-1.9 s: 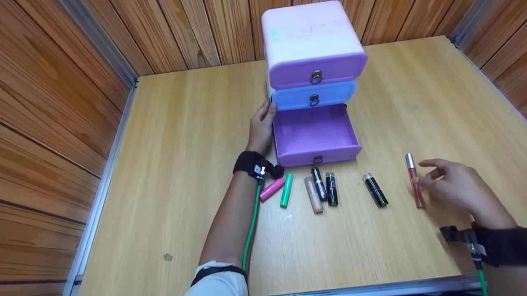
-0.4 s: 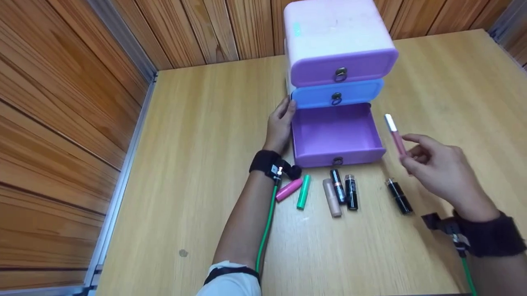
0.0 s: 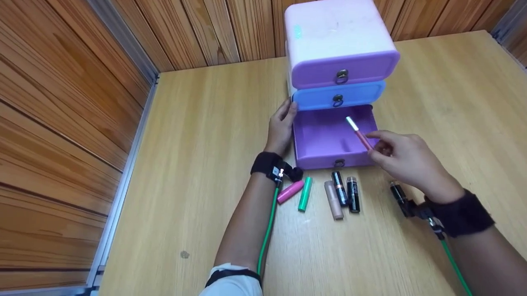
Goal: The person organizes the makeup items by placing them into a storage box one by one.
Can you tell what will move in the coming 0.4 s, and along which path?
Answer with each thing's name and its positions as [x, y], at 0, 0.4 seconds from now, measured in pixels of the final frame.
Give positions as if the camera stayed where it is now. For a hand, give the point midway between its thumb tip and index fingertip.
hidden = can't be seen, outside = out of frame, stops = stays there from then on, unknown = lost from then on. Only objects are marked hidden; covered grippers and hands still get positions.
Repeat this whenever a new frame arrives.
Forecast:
red lip gloss with silver cap: [361, 137] [338, 132]
right hand: [371, 144] [346, 136]

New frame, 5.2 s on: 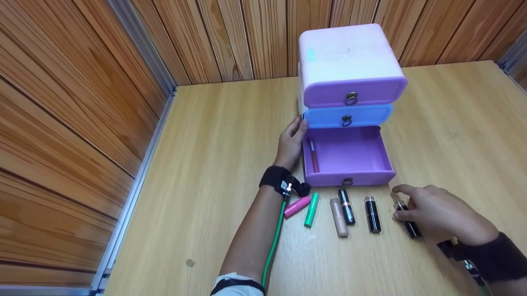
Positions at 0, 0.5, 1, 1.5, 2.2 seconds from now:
black lipstick with clear top: [408, 221] [402, 201] [395, 185] [375, 161] [333, 156]
right hand: [395, 205] [394, 190] [386, 172] [370, 147] [331, 145]

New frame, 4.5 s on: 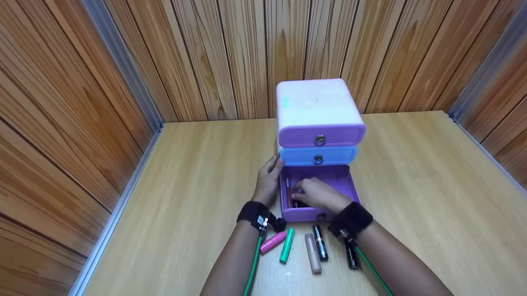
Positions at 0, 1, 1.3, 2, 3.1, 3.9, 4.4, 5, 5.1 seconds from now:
black lipstick with clear top: [351, 253] [351, 253] [351, 253] [354, 249] [347, 230] [327, 200] [310, 189] [308, 195] [306, 195]
right hand: [295, 197] [310, 190] [329, 212] [340, 235] [335, 217] [319, 186] [307, 178] [305, 185] [304, 187]

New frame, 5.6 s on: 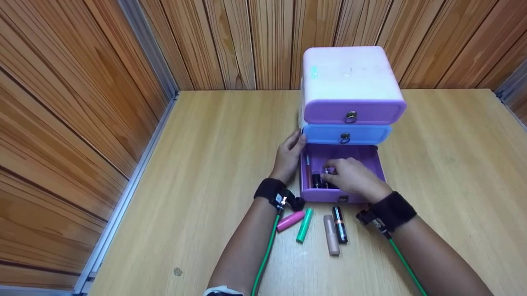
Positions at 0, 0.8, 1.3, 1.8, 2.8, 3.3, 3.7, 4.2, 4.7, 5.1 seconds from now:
black lipstick with copper band: [339, 224] [339, 224] [339, 224] [339, 224] [339, 224] [339, 224] [339, 225] [349, 225] [348, 212] [346, 207]
right hand: [325, 173] [323, 173] [330, 168] [340, 189] [348, 209] [349, 213] [340, 216] [343, 217] [340, 203] [339, 196]

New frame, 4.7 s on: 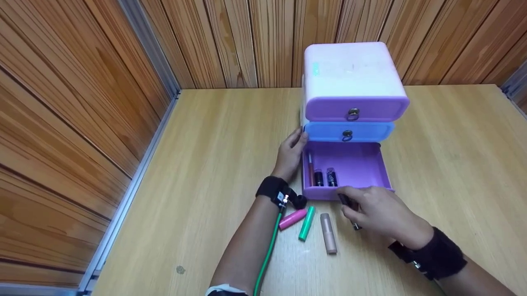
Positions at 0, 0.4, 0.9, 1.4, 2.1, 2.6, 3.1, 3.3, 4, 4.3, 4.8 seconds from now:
black lipstick with copper band: [350, 210] [348, 206] [347, 188] [346, 170] [340, 171] [338, 173] [339, 173] [341, 171] [342, 172] [338, 175] [336, 177]
right hand: [342, 201] [342, 194] [345, 178] [348, 162] [341, 164] [338, 169] [338, 169] [341, 164] [342, 166] stops

